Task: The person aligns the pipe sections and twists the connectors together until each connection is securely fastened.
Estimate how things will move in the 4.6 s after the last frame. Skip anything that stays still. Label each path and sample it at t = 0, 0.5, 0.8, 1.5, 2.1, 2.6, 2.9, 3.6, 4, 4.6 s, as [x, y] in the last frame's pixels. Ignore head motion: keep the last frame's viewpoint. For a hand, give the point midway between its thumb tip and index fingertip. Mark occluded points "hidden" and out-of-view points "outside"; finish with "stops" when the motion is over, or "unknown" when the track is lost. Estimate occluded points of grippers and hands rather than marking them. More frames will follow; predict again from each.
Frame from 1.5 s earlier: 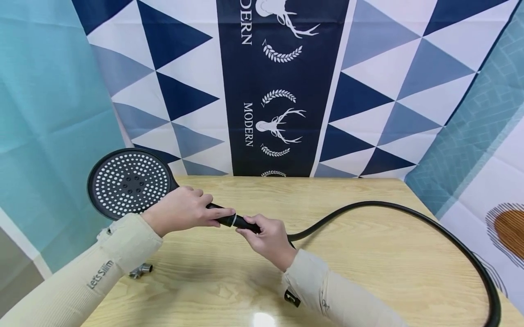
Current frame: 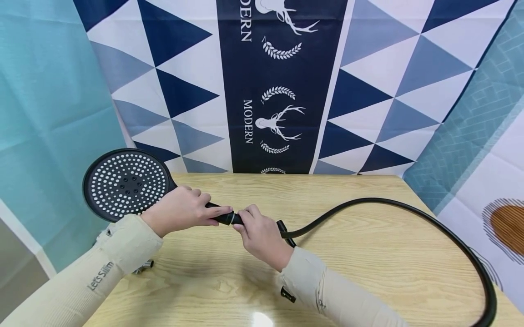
black handheld shower head: [144, 191] [145, 194] [144, 194] [144, 205] [152, 212] [157, 217] [159, 220] [160, 219] [165, 221] [169, 218]
left hand: [231, 218] [228, 219] [225, 209] [218, 209] [219, 207] [221, 210] [222, 213] [222, 214] [224, 215] [225, 218]
right hand: [245, 221] [242, 224] [240, 213] [275, 216] [275, 210] stops

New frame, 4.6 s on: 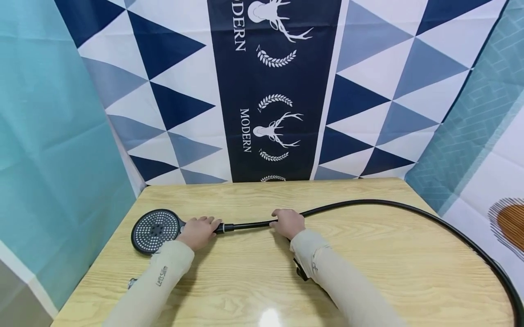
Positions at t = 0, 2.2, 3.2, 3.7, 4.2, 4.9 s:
black handheld shower head: [169, 231] [152, 232] stops
silver metal valve fitting: [133, 282] hidden [135, 280] [141, 277] [149, 273] [196, 228]
right hand: [279, 221] [305, 245] [295, 240] [298, 240] [292, 243] [282, 246]

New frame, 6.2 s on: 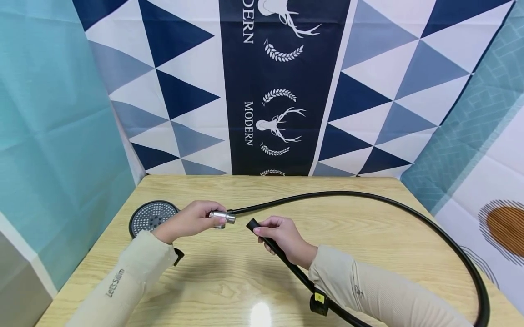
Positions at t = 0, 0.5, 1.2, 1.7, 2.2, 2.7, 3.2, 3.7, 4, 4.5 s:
silver metal valve fitting: [222, 217] [223, 220] [219, 222] [212, 223] [217, 227] [218, 229] [220, 229] [228, 226] [227, 225] [229, 220]
left hand: [234, 221] [236, 222] [231, 224] [226, 224] [229, 229] [232, 232] [235, 233] [243, 229] [242, 229] [241, 225]
right hand: [263, 231] [259, 232] [251, 237] [249, 241] [247, 241] [245, 243] [246, 243] [253, 239] stops

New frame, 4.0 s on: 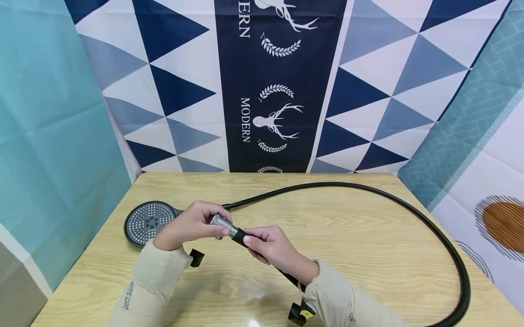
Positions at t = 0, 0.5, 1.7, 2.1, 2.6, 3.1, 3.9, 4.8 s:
left hand: [240, 228] [238, 224] [230, 220] [230, 222] [227, 225] [225, 229] stops

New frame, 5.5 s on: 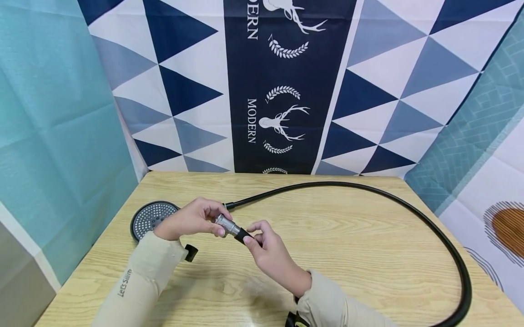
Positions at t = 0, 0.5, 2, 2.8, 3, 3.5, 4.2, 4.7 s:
silver metal valve fitting: [228, 224] [228, 230] [235, 231] [239, 234] [239, 236] [238, 236] [240, 232] [243, 232]
left hand: [236, 228] [238, 233] [245, 233] [248, 236] [249, 238] [247, 237] [249, 234] [252, 232]
right hand: [252, 237] [252, 249] [258, 246] [262, 250] [262, 255] [262, 256] [263, 252] [264, 249]

